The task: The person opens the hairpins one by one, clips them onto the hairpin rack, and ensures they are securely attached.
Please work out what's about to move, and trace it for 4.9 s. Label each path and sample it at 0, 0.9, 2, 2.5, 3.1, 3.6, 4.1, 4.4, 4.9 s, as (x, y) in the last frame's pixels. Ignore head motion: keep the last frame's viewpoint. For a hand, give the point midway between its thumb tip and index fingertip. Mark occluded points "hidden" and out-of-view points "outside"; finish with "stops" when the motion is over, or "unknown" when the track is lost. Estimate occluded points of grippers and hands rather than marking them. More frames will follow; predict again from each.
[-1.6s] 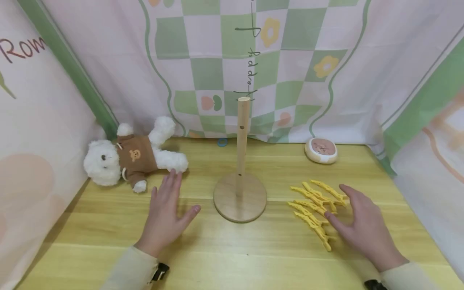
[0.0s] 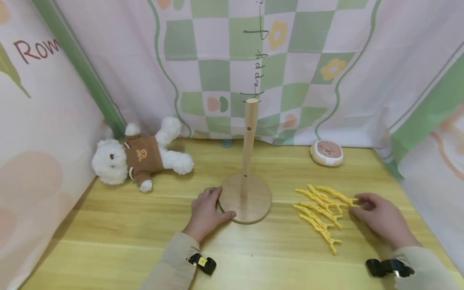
yellow hair clip: (337, 195) (315, 191) (288, 194) (275, 195) (266, 194) (262, 194) (259, 193) stops
right hand: (361, 201) (336, 200) (308, 203) (298, 203) (287, 204) (283, 202) (279, 200) stops

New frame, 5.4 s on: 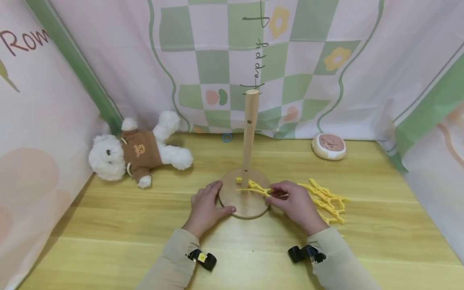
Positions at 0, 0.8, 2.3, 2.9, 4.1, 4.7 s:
right hand: (277, 194) (270, 191) (302, 191) (331, 198) (351, 198) (352, 192)

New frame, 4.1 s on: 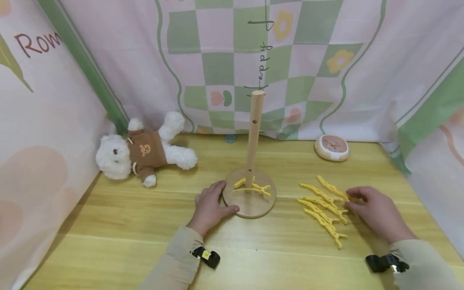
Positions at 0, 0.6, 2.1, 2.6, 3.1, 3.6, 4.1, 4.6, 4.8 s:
yellow hair clip: (333, 188) (335, 191) (338, 186) (342, 186) (338, 185) (338, 183) (318, 183) (292, 185) (282, 184)
right hand: (354, 198) (355, 193) (353, 200) (350, 202) (353, 201) (356, 193) (338, 196) (313, 198) (305, 198)

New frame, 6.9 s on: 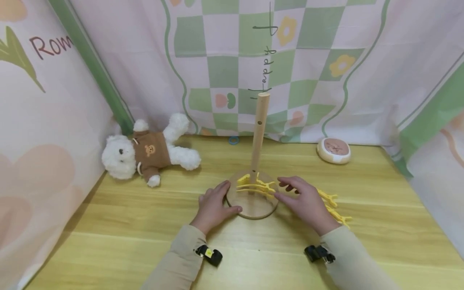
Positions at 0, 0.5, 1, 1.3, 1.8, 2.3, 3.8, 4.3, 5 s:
yellow hair clip: (321, 194) (321, 194) (321, 194) (320, 192) (312, 180) (281, 179) (258, 178) stops
right hand: (285, 186) (317, 194) (339, 194) (340, 198) (333, 186) (304, 189) (291, 186) (317, 202) (348, 218)

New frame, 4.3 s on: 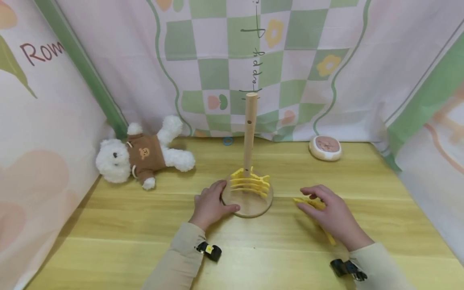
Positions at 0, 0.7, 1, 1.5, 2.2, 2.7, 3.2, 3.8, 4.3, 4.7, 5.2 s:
yellow hair clip: (320, 206) (320, 206) (323, 209) (311, 190) (273, 174) (257, 170) (251, 171) stops
right hand: (308, 198) (339, 213) (347, 218) (334, 198) (297, 184) (282, 177) (274, 173) (296, 188) (319, 206) (334, 220) (342, 237)

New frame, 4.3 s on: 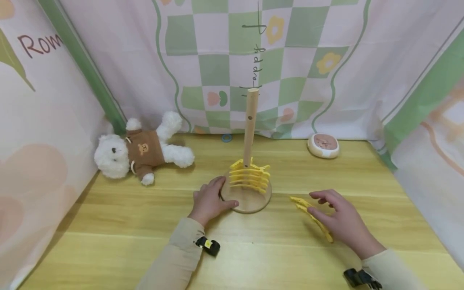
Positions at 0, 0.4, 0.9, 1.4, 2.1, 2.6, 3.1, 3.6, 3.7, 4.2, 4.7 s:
yellow hair clip: (318, 221) (318, 221) (318, 220) (313, 212) (295, 183) (272, 165) (257, 163) (250, 163) stops
right hand: (317, 202) (332, 217) (339, 233) (339, 222) (321, 197) (296, 178) (283, 172) (274, 167) stops

